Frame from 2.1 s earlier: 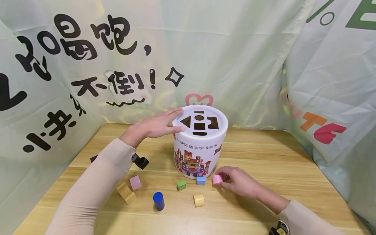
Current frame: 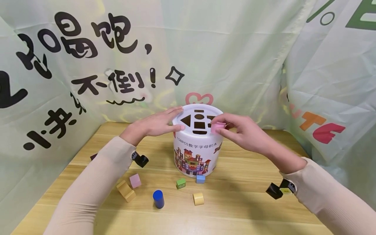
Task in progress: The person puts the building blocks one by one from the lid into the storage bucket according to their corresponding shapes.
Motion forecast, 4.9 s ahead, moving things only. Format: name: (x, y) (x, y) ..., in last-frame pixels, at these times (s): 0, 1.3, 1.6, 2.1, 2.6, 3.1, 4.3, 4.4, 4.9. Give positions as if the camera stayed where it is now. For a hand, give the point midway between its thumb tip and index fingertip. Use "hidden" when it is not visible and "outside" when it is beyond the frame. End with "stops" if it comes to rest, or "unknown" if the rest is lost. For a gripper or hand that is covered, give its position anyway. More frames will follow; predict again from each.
pink half-round block: (218, 128) (199, 129) (198, 130) hidden hidden hidden hidden hidden hidden
right hand: (217, 129) (198, 130) (198, 130) (201, 129) (212, 133) (221, 144) (208, 183) (207, 186) (203, 197)

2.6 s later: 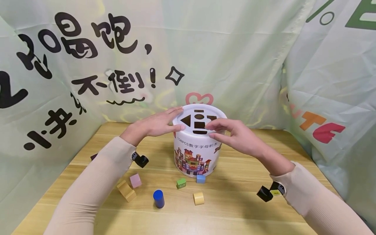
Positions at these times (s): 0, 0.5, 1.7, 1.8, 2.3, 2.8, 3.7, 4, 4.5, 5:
yellow half-round block: (199, 198) (199, 198) (199, 198) (199, 198) (199, 198) (199, 200) (202, 202) (201, 201) (202, 200) (206, 192)
right hand: (212, 133) (221, 143) (208, 183) (207, 185) (203, 197) (201, 201) (202, 205) (201, 206) (202, 204) (207, 197)

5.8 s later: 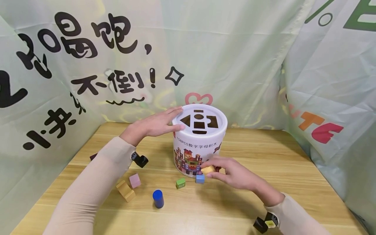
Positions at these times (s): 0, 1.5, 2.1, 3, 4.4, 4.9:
yellow half-round block: (208, 170) (205, 124) (199, 126) hidden hidden hidden
right hand: (207, 174) (204, 127) (198, 128) (201, 129) (220, 159) (214, 170)

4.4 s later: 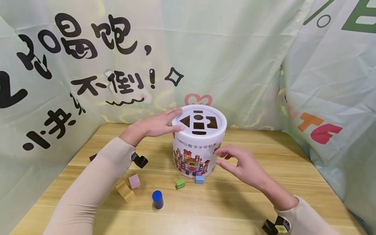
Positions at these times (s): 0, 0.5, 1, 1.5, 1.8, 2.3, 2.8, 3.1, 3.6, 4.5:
light blue rectangular block: (200, 180) (200, 180) (200, 180) (199, 180) (199, 184) (201, 179) (206, 169) (208, 161) (209, 146) (208, 116)
right hand: (219, 160) (214, 170) (207, 179) (202, 182) (202, 184) (204, 179) (209, 169) (212, 162) (214, 146) (214, 115)

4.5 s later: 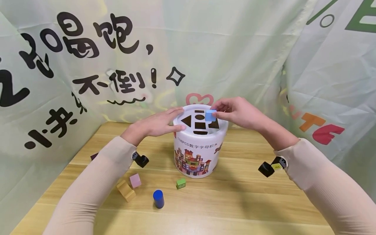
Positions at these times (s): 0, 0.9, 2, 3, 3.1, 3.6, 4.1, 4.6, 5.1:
light blue rectangular block: (210, 116) (202, 103) hidden hidden hidden hidden hidden hidden hidden
right hand: (215, 115) (207, 101) (204, 108) (214, 113) (215, 115) (219, 121) (223, 120) stops

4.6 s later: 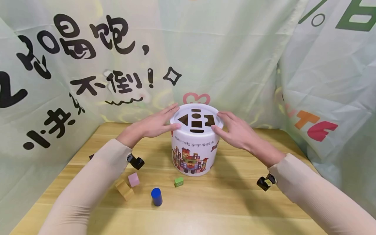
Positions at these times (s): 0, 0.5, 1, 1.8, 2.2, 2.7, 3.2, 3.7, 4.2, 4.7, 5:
dark blue cylinder block: (157, 197) (157, 197) (157, 197) (157, 197) (157, 197) (157, 197) (161, 183) (165, 159) (171, 139) (181, 118) (189, 111)
left hand: (183, 116) (174, 124) (167, 152) (164, 188) (162, 197) (162, 196) (165, 182) (171, 158) (177, 136) (187, 113) (195, 107)

